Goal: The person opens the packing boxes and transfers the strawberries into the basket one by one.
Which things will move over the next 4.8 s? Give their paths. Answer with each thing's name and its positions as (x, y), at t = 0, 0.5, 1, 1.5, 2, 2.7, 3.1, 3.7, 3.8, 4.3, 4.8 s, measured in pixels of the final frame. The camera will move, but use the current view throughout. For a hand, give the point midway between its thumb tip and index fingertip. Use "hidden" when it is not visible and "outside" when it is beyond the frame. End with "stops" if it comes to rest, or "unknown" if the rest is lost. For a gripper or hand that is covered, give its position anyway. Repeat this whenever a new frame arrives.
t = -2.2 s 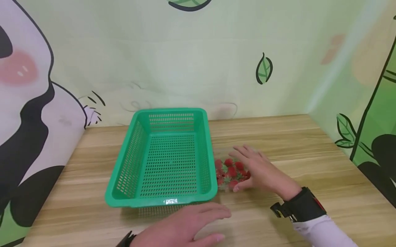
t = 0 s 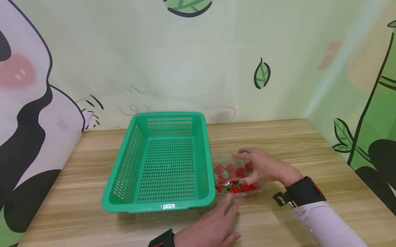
clear plastic clamshell box: (235, 175) (236, 175) (236, 175) (236, 175) (236, 175) (240, 177) (241, 175) (241, 168) (241, 167) (240, 165) (240, 169)
left hand: (235, 212) (235, 213) (233, 214) (176, 173) (128, 163) (121, 165) stops
right hand: (232, 165) (231, 165) (233, 165) (238, 169) (246, 167) (253, 161) (257, 149) (256, 142) (256, 142) (252, 145) (248, 153)

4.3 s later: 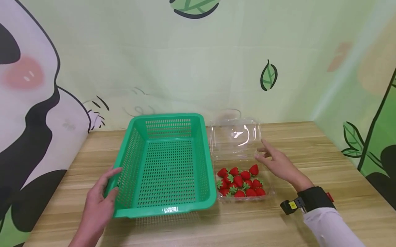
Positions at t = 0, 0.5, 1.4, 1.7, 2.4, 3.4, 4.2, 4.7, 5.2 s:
red strawberry: (229, 179) (229, 179) (229, 179) (229, 179) (230, 176) (195, 150) (171, 159) (164, 170) (164, 175)
right hand: (251, 145) (248, 154) (225, 171) (222, 176) (221, 172) (192, 152) (174, 157) (167, 166) (169, 169)

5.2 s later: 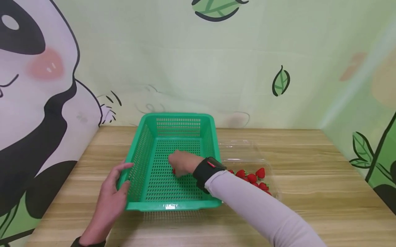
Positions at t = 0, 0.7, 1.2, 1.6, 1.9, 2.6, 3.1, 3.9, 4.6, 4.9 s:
red strawberry: (230, 186) (230, 186) (230, 186) (230, 186) (230, 186) (228, 182) (229, 178) (233, 164) (209, 158) (199, 159)
right hand: (178, 167) (173, 156) (198, 152) (217, 159) (226, 173) (224, 183) (223, 181) (227, 160) (206, 155) (196, 157)

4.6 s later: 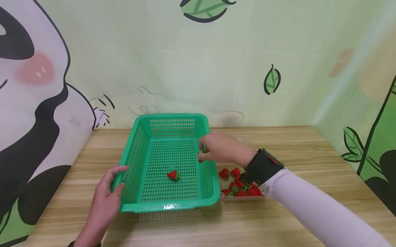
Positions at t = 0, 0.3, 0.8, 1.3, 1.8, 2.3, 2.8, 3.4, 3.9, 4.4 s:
red strawberry: (202, 157) (192, 159) (183, 162) (182, 170) (180, 172) (180, 170) stops
right hand: (199, 154) (189, 157) (186, 156) (183, 162) (179, 162) (177, 162) (171, 154) (207, 152) (219, 165) (223, 173)

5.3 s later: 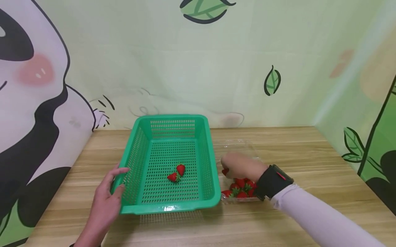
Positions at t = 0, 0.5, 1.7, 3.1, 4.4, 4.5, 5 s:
red strawberry: (225, 171) (222, 156) (174, 160) hidden (169, 171) stops
right hand: (224, 170) (219, 158) (180, 158) unknown

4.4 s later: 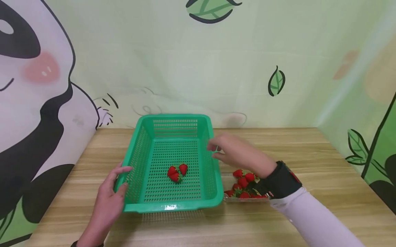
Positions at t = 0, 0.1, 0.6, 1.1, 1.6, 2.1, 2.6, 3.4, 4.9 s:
red strawberry: (243, 182) (243, 182) (243, 182) (243, 182) (239, 183) (239, 181) (239, 177) (235, 170) (194, 167)
right hand: (207, 152) (213, 155) (230, 170) (236, 179) (237, 182) (236, 180) (232, 177) (225, 169) (191, 167)

